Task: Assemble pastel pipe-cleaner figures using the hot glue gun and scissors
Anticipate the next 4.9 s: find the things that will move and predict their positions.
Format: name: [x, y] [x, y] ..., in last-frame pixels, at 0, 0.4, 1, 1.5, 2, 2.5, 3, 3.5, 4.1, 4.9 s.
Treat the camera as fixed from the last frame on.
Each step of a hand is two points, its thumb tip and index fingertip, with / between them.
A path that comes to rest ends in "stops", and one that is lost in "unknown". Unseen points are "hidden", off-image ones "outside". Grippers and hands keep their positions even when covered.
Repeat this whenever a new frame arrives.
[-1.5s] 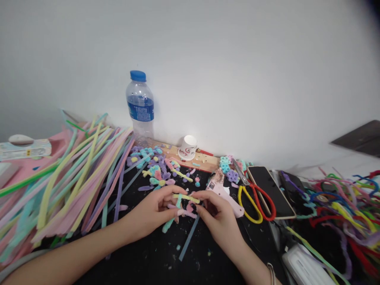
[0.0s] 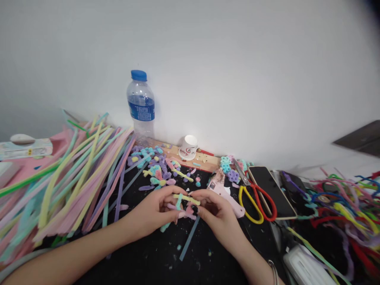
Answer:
left hand: [184, 213]/[187, 197] [185, 213]/[187, 198] [184, 214]/[186, 198] [186, 212]/[186, 201] stops
right hand: [195, 207]/[190, 196] [194, 209]/[189, 197] [196, 209]/[189, 200] [195, 210]/[188, 202] [193, 209]/[188, 199] [194, 208]/[193, 196] [194, 209]/[193, 199] [193, 210]/[192, 199] [192, 214]/[191, 199] [194, 209]/[189, 208]

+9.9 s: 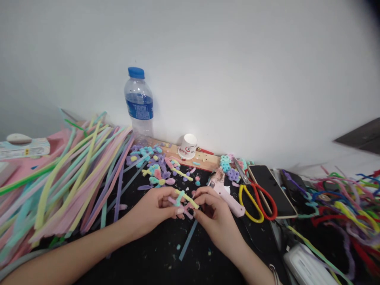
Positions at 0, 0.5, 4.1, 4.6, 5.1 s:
pink hot glue gun: [222, 190] [222, 190] [224, 211] stops
left hand: [187, 210]/[187, 205] [187, 208]/[187, 201] [179, 191]/[173, 187] stops
right hand: [194, 209]/[192, 208] [193, 210]/[191, 208] [215, 218]/[211, 215] unknown

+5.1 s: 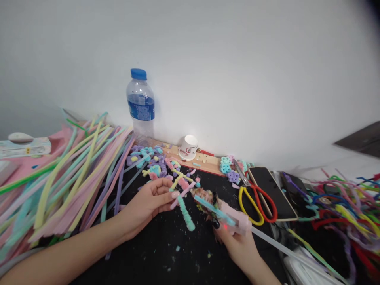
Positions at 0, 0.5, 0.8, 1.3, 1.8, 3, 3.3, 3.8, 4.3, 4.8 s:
pastel pipe-cleaner figure with teal stem: [180, 198] [179, 196] [177, 195] [179, 194] [178, 195] [179, 196] [180, 199] [181, 201] [182, 203] [182, 205]
pink hot glue gun: [224, 213] [223, 205] [228, 186] stops
small pink fuzzy ball: hidden [194, 194] [194, 194] [194, 194] [198, 198] [202, 198] [199, 201] [196, 202] [194, 205] [194, 205]
left hand: [178, 191]/[174, 188] [177, 190]/[172, 186] [176, 188]/[172, 184] [177, 189]/[173, 185] [177, 189]/[173, 185] [178, 190]/[173, 186] [180, 193]/[174, 188] [180, 196]/[174, 192] [181, 199]/[174, 195] [182, 201]/[176, 195]
right hand: [215, 220]/[212, 220] [221, 213]/[220, 207] [231, 196]/[232, 182] [207, 197]/[203, 189] [205, 201]/[200, 200] [204, 201]/[201, 199] [202, 206]/[197, 202] [198, 207]/[197, 198] [196, 209]/[198, 204] [196, 209]/[202, 206]

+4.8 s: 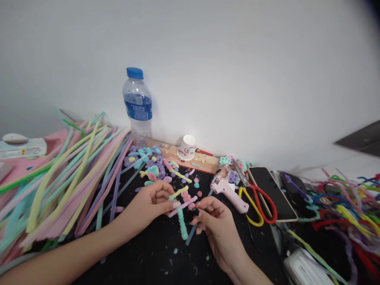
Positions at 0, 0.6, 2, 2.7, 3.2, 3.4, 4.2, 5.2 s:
pastel pipe-cleaner figure with teal stem: [180, 207] [181, 207] [179, 214] [178, 216] [178, 216] [178, 217] [177, 219] [177, 220]
small pink fuzzy ball: [192, 207] [191, 205] [188, 209] [187, 210] [187, 210] [186, 210] [184, 213] [183, 215]
left hand: [180, 202]/[173, 197] [180, 203]/[173, 198] [183, 206]/[185, 206] [182, 206]/[180, 213] [183, 213]/[181, 214] [184, 214]/[181, 216] [183, 215]/[175, 222] [184, 217]/[178, 224]
right hand: [194, 210]/[200, 208] [195, 210]/[200, 208] [192, 212]/[188, 210] [190, 214]/[187, 214] [190, 214]/[187, 214] [190, 214]/[187, 214] [188, 215]/[186, 218] [186, 219]/[184, 221]

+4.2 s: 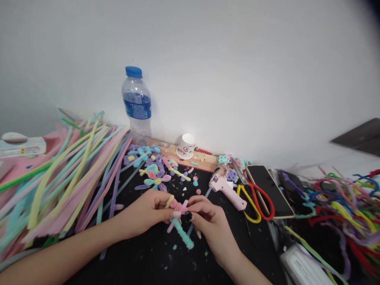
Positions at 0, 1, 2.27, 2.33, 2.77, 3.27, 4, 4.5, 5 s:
pastel pipe-cleaner figure with teal stem: [176, 216] [176, 217] [178, 198] [177, 197] [177, 197] [177, 197] [180, 221] [173, 190] [173, 188]
pink hot glue gun: [223, 185] [223, 185] [223, 185] [223, 185] [223, 185] [223, 185] [223, 182] [243, 179] [219, 200]
small pink fuzzy ball: [183, 210] [182, 212] [186, 195] [185, 193] [185, 195] [185, 195] hidden hidden hidden
left hand: [183, 212]/[175, 219] [183, 214]/[177, 221] [179, 200]/[176, 188] [178, 198]/[175, 185] [179, 198]/[179, 188] [180, 199]/[180, 189] [183, 223]/[182, 217] [174, 189]/[172, 190] [173, 186]/[170, 189]
right hand: [187, 212]/[185, 215] [186, 216]/[183, 218] [197, 204]/[191, 203] [203, 201]/[197, 201] [204, 196]/[200, 192] [202, 198]/[197, 197] [226, 191]/[228, 179] [230, 185]/[227, 181] [209, 207]/[201, 198]

